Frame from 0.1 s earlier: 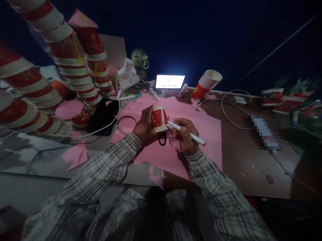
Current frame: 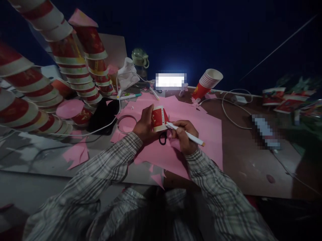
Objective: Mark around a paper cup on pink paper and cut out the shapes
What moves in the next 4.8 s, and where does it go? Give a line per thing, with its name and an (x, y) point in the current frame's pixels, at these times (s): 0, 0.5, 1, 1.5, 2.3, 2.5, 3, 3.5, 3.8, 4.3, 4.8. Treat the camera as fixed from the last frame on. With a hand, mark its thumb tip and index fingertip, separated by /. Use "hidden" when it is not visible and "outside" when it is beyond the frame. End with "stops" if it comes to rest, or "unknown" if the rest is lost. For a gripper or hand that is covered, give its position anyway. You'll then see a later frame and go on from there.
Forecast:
right hand: (178, 127)/(173, 124) (174, 128)/(170, 128) (172, 129)/(168, 129) (176, 128)/(171, 129) (176, 126)/(172, 127) (177, 126)/(173, 126) (177, 126)/(174, 129) (176, 126)/(173, 127) (175, 128)/(172, 130) (177, 123)/(174, 124) (173, 126)/(171, 126)

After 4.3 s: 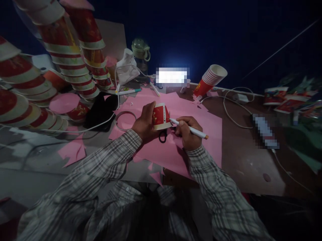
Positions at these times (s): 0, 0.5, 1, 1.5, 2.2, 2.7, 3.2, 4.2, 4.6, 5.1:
white marker with orange end: (189, 129) (185, 131) (190, 124) (192, 126) (194, 124) (192, 123) (184, 130) (191, 123) (186, 126) (190, 125)
right hand: (178, 121)/(175, 121) (174, 124)/(171, 124) (182, 119)/(179, 117) (182, 118)/(180, 125) (186, 115)/(183, 123) (184, 115)/(181, 111) (176, 124)/(172, 120) (183, 120)/(173, 123) (176, 123)/(169, 126) (183, 121)/(174, 124)

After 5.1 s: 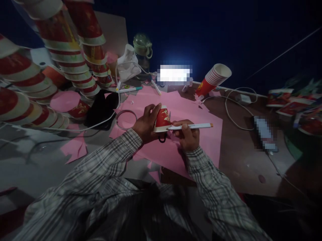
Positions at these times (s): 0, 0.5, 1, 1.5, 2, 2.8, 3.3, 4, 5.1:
white marker with orange end: (190, 127) (192, 126) (195, 124) (180, 130) (194, 128) (192, 130) (196, 126) stops
right hand: (183, 123)/(174, 125) (185, 122)/(175, 125) (188, 119)/(182, 114) (173, 125)/(170, 122) (182, 126)/(181, 114) (183, 127)/(175, 126) (190, 122)/(179, 124) (191, 121)/(180, 126) (190, 126)/(179, 128)

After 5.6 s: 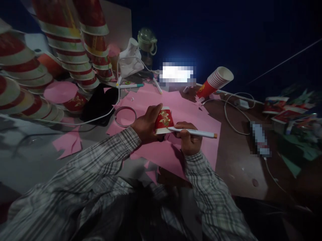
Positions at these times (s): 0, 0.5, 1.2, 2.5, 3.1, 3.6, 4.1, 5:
white marker with orange end: (193, 132) (195, 129) (195, 133) (189, 141) (193, 127) (188, 124) (184, 126) (186, 127)
left hand: (164, 134)/(162, 103) (165, 135)/(162, 103) (163, 135)/(162, 104) (164, 135)/(164, 104) (167, 134)/(161, 100) (166, 147)/(161, 102) unknown
right hand: (183, 129)/(175, 128) (189, 125)/(178, 127) (186, 129)/(177, 129) (175, 137)/(169, 134) (186, 122)/(186, 113) (174, 123)/(183, 110) (173, 123)/(180, 111) (176, 124)/(182, 111)

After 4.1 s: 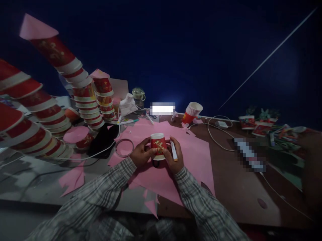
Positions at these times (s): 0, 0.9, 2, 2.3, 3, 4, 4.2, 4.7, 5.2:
red paper cup with gold pattern: (158, 146) (157, 149) (153, 142) (153, 143) (153, 140) (153, 140) (153, 140) (147, 135) (143, 132)
right hand: (164, 149)/(170, 138) (167, 149)/(171, 138) (172, 147)/(171, 139) (168, 149)/(170, 140) (165, 151)/(168, 140) (171, 150)/(170, 141) stops

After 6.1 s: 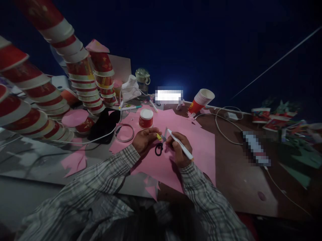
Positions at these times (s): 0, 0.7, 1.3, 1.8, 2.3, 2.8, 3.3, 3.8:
white marker with orange end: (181, 146) (172, 148) (181, 141) (181, 139) (178, 145) (183, 139) (180, 141) (179, 140)
left hand: (160, 134)/(157, 131) (165, 139)/(163, 134) (159, 132)/(158, 134) (163, 139)/(159, 136) (160, 134)/(159, 133) (163, 136)/(160, 134) (162, 138)/(163, 134) (163, 140)/(166, 137)
right hand: (173, 142)/(170, 134) (164, 143)/(163, 135) (176, 135)/(172, 137) (176, 138)/(174, 130) (171, 142)/(167, 133) (182, 135)/(174, 133) (178, 135)/(172, 138) (175, 134)/(171, 137)

